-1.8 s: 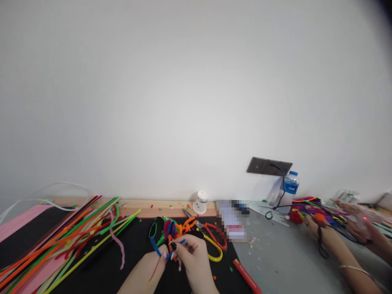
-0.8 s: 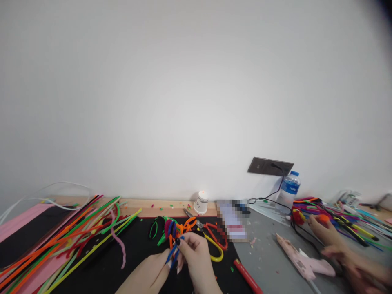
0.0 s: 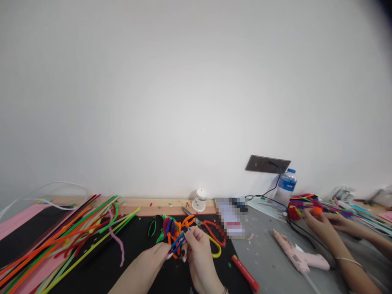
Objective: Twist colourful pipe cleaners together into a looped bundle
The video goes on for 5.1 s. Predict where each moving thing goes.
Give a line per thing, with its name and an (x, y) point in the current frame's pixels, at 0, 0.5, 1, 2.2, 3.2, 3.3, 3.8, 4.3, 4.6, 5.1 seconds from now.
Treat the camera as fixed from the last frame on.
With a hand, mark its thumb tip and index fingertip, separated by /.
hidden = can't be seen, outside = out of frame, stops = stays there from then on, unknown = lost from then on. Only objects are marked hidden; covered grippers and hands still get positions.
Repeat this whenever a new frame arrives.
blue, magenta and black pipe cleaner bundle: (176, 246) (176, 246) (175, 247) (175, 240) (174, 236) (173, 235) (173, 242) (174, 241) (174, 242) (171, 250)
left hand: (169, 255)/(179, 258) (167, 256)/(177, 259) (171, 255)/(177, 261) (173, 245)/(166, 266) (169, 239)/(165, 260) (168, 237)/(163, 257) (167, 239)/(163, 259) (169, 243)/(168, 259) (169, 243)/(166, 261) (171, 246)/(171, 262)
right hand: (186, 228)/(188, 239) (186, 229)/(189, 239) (185, 229)/(187, 238) (184, 229)/(186, 240) (179, 234)/(181, 237) (178, 235)/(181, 239) (176, 246)/(172, 241) (176, 243)/(174, 248) (177, 246)/(172, 248) (174, 248)/(169, 254)

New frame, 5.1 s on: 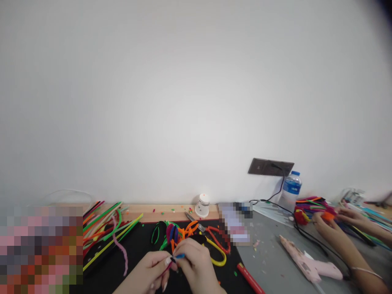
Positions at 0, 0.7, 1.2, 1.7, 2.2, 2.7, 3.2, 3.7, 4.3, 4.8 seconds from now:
left hand: (174, 254)/(175, 270) (173, 259)/(172, 274) (174, 257)/(170, 269) (174, 259)/(171, 273) (174, 261)/(172, 277) (174, 261)/(173, 278) (176, 261)/(172, 281) (174, 252)/(172, 275) (176, 258)/(175, 273) (177, 265)/(172, 292)
right hand: (178, 256)/(173, 262) (174, 264)/(173, 265) (179, 261)/(171, 263) (176, 261)/(174, 265) (174, 265)/(177, 269) (179, 259)/(180, 268) (179, 260)/(182, 267) (185, 244)/(184, 256) (180, 258)/(177, 261) (181, 265)/(185, 271)

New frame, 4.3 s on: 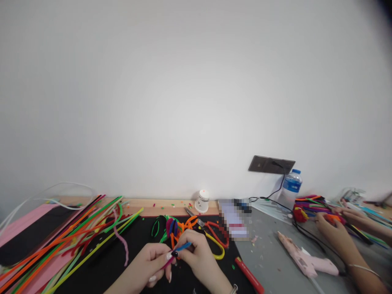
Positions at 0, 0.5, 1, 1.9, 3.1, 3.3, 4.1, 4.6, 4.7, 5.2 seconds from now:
blue, magenta and black pipe cleaner bundle: (175, 252) (174, 254) (168, 234) (167, 242) (165, 242) (165, 242) (168, 244) (171, 247) stops
left hand: (175, 251)/(174, 265) (176, 258)/(171, 282) (169, 236)/(173, 238) (172, 242)/(169, 249) (170, 241)/(165, 252) (169, 242)/(171, 239) (164, 237)/(172, 236) (171, 245)/(170, 248) (172, 247)/(171, 247) (176, 250)/(168, 260)
right hand: (179, 251)/(176, 254) (180, 258)/(183, 263) (174, 246)/(177, 244) (173, 255)/(179, 256) (173, 247)/(179, 247) (171, 255)/(177, 246) (182, 234)/(183, 240) (182, 235)/(182, 236) (183, 234)/(182, 233) (185, 230)/(184, 232)

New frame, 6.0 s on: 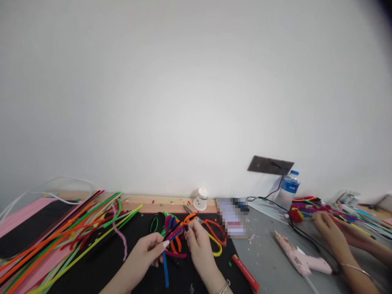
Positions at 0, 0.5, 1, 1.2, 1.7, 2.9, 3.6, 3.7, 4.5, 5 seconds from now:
blue, magenta and black pipe cleaner bundle: (171, 238) (162, 229) (173, 234) (173, 234) (165, 226) (173, 248) (174, 250) (174, 252) (171, 251) (172, 248)
left hand: (170, 239)/(161, 251) (163, 229)/(158, 239) (170, 239)/(165, 246) (169, 238)/(162, 249) (165, 231)/(159, 245) (180, 261)/(172, 269) (180, 259)/(176, 269) (177, 250)/(177, 263) (175, 247)/(173, 263) (174, 243)/(173, 257)
right hand: (189, 228)/(189, 236) (173, 252)/(172, 254) (188, 231)/(189, 241) (187, 232)/(188, 241) (174, 237)/(175, 236) (173, 242)/(179, 250) (176, 239)/(182, 245) (175, 240)/(180, 246) (176, 234)/(178, 240) (179, 232)/(182, 239)

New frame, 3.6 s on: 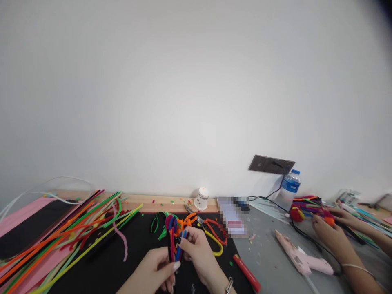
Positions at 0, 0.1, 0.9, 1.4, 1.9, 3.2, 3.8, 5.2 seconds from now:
blue, magenta and black pipe cleaner bundle: (175, 250) (174, 252) (172, 251) (173, 248) (170, 238) (173, 249) (173, 247) (169, 251)
left hand: (181, 259)/(177, 269) (178, 250)/(178, 263) (176, 247)/(174, 263) (175, 243)/(174, 257) (172, 240)/(172, 248) (180, 254)/(177, 272) (177, 250)/(177, 256) (177, 253)/(176, 262)
right hand: (177, 239)/(183, 245) (176, 240)/(181, 246) (177, 235)/(179, 240) (180, 233)/(183, 239) (182, 237)/(184, 246) (175, 241)/(178, 242) (180, 232)/(184, 240) (175, 247)/(175, 252)

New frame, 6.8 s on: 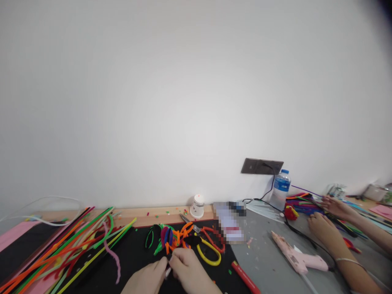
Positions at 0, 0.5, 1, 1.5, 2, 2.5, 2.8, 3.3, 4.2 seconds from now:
blue, magenta and black pipe cleaner bundle: (167, 267) (167, 268) (167, 266) (168, 265) (168, 263) (168, 264) (168, 265) (167, 268) (166, 276)
left hand: (159, 270)/(167, 272) (163, 268)/(171, 269) (156, 271)/(166, 273) (156, 276)/(166, 279) (172, 263)/(165, 285) unknown
right hand: (172, 259)/(176, 272) (171, 257)/(175, 272) (172, 258)/(176, 271) (176, 266)/(179, 269) (173, 261)/(178, 269) (170, 268)/(172, 282) (172, 249)/(177, 265) (171, 255)/(174, 270) (172, 261)/(171, 275)

